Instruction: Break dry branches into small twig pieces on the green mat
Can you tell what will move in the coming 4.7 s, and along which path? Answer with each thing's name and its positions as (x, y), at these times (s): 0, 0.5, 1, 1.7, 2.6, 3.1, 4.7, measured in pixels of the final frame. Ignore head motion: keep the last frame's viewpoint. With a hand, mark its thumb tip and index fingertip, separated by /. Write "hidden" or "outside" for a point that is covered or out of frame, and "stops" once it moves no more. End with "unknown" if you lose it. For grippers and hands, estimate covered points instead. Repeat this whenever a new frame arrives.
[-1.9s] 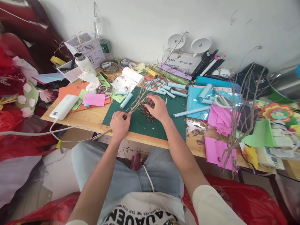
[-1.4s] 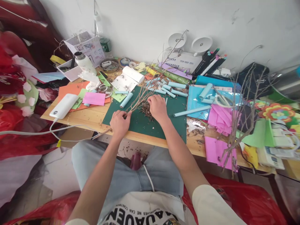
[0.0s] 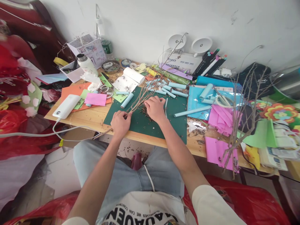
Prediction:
left hand: (130, 112)/(128, 119) (131, 113)/(128, 119) (132, 113)/(129, 118) (130, 112)/(128, 117) (132, 112)/(129, 110) stops
right hand: (146, 102)/(144, 105) (147, 103)/(144, 105) (148, 102)/(145, 104) (146, 104)/(145, 105) (155, 93)/(154, 95) (150, 96)/(149, 98) (153, 95)/(153, 93)

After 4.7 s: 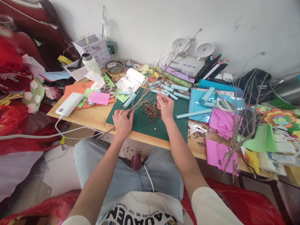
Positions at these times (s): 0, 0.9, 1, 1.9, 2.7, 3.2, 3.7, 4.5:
dry forked branch: (141, 100) (135, 98) (134, 98) (138, 98) (138, 84) (143, 98) (145, 99) (139, 101)
left hand: (133, 112)/(131, 111) (124, 111)/(122, 110) (123, 112)/(122, 110) (125, 112)/(125, 106) (131, 111)/(129, 108) (141, 120)/(138, 111) (135, 124)/(137, 115) (122, 122)/(131, 116)
right hand: (156, 96)/(156, 94) (160, 101)/(158, 102) (160, 101)/(158, 104) (156, 100)/(154, 101) (156, 100)/(153, 100) (156, 89)/(154, 87) (167, 79)/(161, 85) (157, 97)/(155, 103)

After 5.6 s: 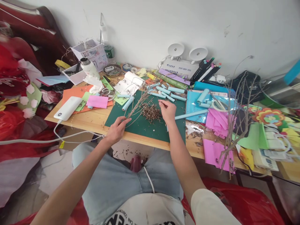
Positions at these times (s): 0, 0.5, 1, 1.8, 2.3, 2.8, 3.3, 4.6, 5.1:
right hand: (162, 102)/(159, 102) (154, 101)/(152, 103) (154, 106)/(154, 111) (160, 101)/(157, 102) (155, 104)/(152, 99) (159, 102)/(155, 102) (154, 105)/(151, 101) (156, 103)/(153, 104) (152, 104)/(151, 101)

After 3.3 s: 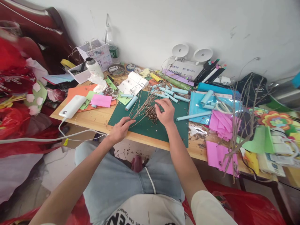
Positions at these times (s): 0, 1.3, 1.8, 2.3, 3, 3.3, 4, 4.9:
right hand: (157, 105)/(154, 101) (159, 103)/(155, 104) (155, 104)/(154, 102) (149, 107)/(151, 106) (155, 102)/(154, 104) (153, 104)/(151, 106) (153, 102)/(153, 103) (162, 105)/(161, 107)

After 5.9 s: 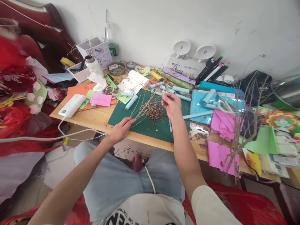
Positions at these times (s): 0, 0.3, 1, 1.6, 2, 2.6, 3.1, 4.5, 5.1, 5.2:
right hand: (162, 96)/(164, 97) (168, 93)/(167, 96) (171, 93)/(170, 95) (181, 95)/(177, 95) (161, 100)/(162, 104) (163, 94)/(162, 97) (158, 96)/(158, 99) (156, 93)/(156, 95) (166, 100)/(163, 99) (165, 103)/(163, 101)

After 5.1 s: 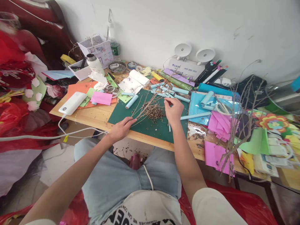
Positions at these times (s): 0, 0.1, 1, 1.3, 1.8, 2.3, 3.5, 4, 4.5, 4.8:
right hand: (166, 100)/(163, 100) (165, 103)/(163, 101) (163, 95)/(160, 97) (155, 95)/(155, 95) (162, 95)/(159, 96) (154, 94)/(154, 95) (151, 100)/(154, 102) (161, 101)/(160, 104) (160, 100)/(161, 103) (160, 92)/(159, 93)

